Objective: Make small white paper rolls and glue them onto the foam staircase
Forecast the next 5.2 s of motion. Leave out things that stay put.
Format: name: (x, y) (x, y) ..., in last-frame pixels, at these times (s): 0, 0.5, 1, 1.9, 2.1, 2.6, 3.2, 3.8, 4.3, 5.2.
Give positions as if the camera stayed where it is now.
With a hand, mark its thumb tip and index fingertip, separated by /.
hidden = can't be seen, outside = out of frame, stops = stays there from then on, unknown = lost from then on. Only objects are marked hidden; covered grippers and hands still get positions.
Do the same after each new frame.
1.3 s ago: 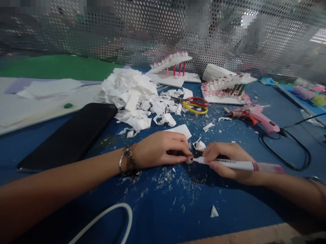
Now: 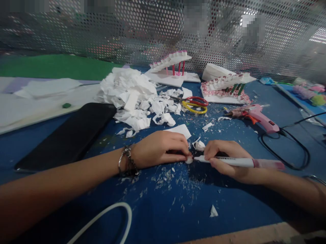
left hand: (185, 158)/(188, 160) (186, 158)/(189, 159) (185, 157)/(189, 159) (187, 160)/(197, 158) (185, 158)/(193, 160) stops

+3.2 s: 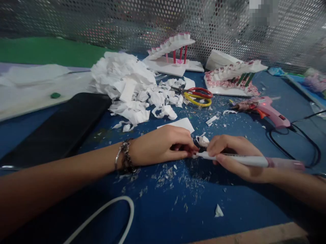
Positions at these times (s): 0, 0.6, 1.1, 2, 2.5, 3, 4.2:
white and pink acrylic marker: (250, 161) (251, 157) (252, 160) (256, 161) (255, 168) (257, 165) (253, 156)
left hand: (191, 154)/(196, 154) (191, 154)/(195, 154) (191, 155)/(195, 155) (191, 154)/(196, 155) (191, 154)/(195, 154) (194, 157)/(192, 160) (192, 159)/(192, 164)
right hand: (217, 155)/(215, 157) (218, 153)/(215, 157) (218, 157)/(215, 159) (219, 157)/(217, 161) (219, 162)/(218, 167) (221, 162)/(218, 166) (219, 156)/(217, 158)

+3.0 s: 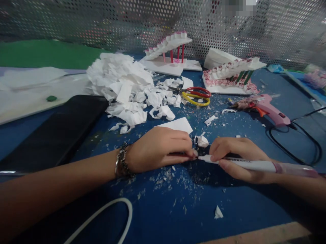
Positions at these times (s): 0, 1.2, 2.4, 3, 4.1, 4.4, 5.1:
white and pink acrylic marker: (256, 165) (251, 156) (254, 155) (255, 157) (255, 162) stops
right hand: (219, 162)/(217, 166) (218, 157)/(215, 158) (218, 155)/(217, 159) (219, 158)/(218, 161) (218, 159)/(218, 164) stops

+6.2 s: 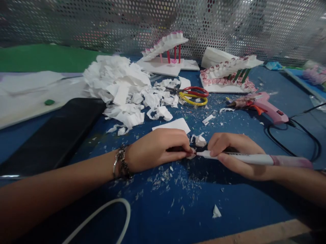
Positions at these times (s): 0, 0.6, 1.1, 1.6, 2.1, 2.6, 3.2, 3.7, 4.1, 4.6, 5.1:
white and pink acrylic marker: (254, 159) (252, 163) (251, 163) (255, 167) (252, 165) (253, 170) (256, 177) (259, 180) (254, 191) (258, 191) (251, 197)
left hand: (188, 153)/(188, 158) (188, 152)/(190, 155) (188, 151)/(189, 155) (190, 152)/(194, 155) (192, 150)/(193, 153) stops
right hand: (217, 158)/(215, 161) (214, 158)/(212, 162) (215, 159)/(212, 161) (215, 162)/(215, 167) (214, 158)/(212, 163) (216, 161)/(214, 165) (216, 162)/(214, 168) (217, 161)/(215, 168) (215, 167)/(213, 172) (215, 166)/(214, 172) (211, 174)/(213, 175)

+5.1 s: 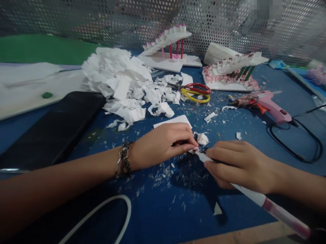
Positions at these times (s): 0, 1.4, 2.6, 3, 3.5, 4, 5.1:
white and pink acrylic marker: (253, 195) (256, 192) (256, 198) (255, 196) (264, 192) (262, 180) (259, 175)
small pink-tinted paper roll: (194, 150) (197, 149) (196, 150) (197, 149) (198, 149) (197, 150) (201, 154)
left hand: (195, 147)/(196, 149) (194, 152)/(203, 149) (195, 152)/(201, 148) (193, 150)/(201, 148) (194, 151)/(201, 148) (196, 157)/(199, 148) (196, 155)/(200, 153)
right hand: (213, 172)/(215, 173) (217, 170)/(218, 174) (218, 175)/(218, 175) (216, 174)/(216, 173) (223, 165)/(221, 169) (220, 160)/(216, 163) (220, 167)/(216, 172)

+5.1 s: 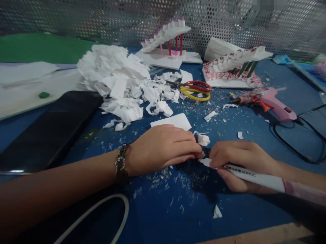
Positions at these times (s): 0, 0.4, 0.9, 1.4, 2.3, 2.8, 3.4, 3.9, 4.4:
white and pink acrylic marker: (262, 180) (263, 179) (268, 183) (274, 190) (263, 165) (257, 175) stops
small pink-tinted paper roll: (200, 155) (200, 153) (198, 154) (196, 156) (208, 150) (207, 152) (210, 176) (212, 177) (208, 169)
small crumpled white paper roll: (203, 140) (203, 140) (203, 140) (203, 140) (203, 140) (203, 140) (210, 146) (214, 147) (211, 145)
left hand: (195, 156)/(200, 154) (196, 155)/(196, 157) (194, 156)/(196, 158) (197, 170)/(198, 155) (201, 166)/(202, 148) (208, 159)/(208, 148) (212, 184)/(218, 181) (213, 190)/(219, 173) (210, 177)/(213, 169)
right hand: (220, 169)/(216, 174) (221, 167)/(217, 172) (225, 165)/(222, 172) (225, 171)/(221, 178) (232, 136)/(221, 138) (224, 143)/(213, 139) (229, 150)/(216, 146) (231, 146)/(220, 145) (245, 136)/(233, 136)

